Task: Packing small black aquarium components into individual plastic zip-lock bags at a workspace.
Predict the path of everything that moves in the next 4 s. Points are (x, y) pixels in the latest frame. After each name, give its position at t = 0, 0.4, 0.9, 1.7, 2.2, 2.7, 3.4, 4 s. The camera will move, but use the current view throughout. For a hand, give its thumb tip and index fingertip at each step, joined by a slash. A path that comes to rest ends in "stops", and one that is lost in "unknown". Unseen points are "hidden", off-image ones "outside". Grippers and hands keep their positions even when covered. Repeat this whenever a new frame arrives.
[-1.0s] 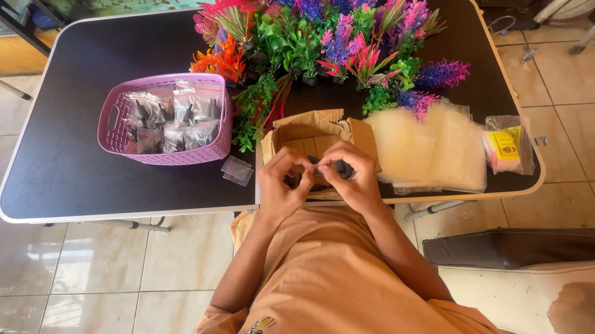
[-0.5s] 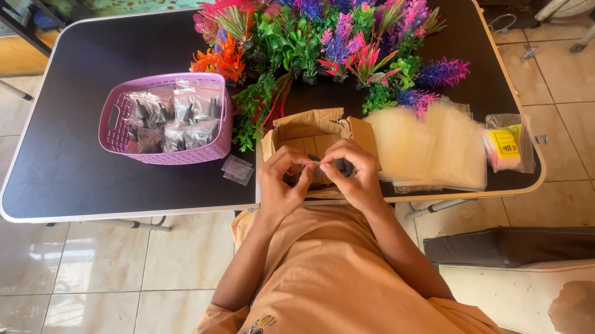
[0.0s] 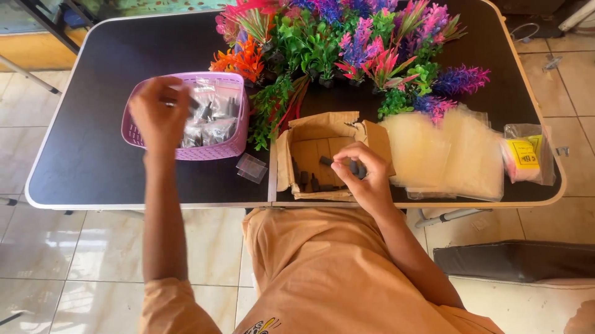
small zip-lock bag with black component: (173, 97) (157, 97) (166, 101) stops
small clear zip-lock bag: (252, 166) (252, 166) (252, 166) (252, 166) (256, 171) (330, 165) (334, 156) (333, 151)
left hand: (191, 91)/(188, 85) (161, 100)/(150, 89) (173, 102)/(162, 94) (227, 117)/(227, 116) (253, 167)/(257, 167) (328, 170)/(318, 171) (328, 153)/(330, 150) (333, 151)/(334, 141)
right hand: (332, 162)/(333, 158) (331, 162)/(333, 162) (331, 163)/(333, 163) (332, 162)/(333, 161) (340, 158)/(340, 157) (333, 168)/(331, 152) (344, 160)/(341, 145) (328, 164)/(333, 156)

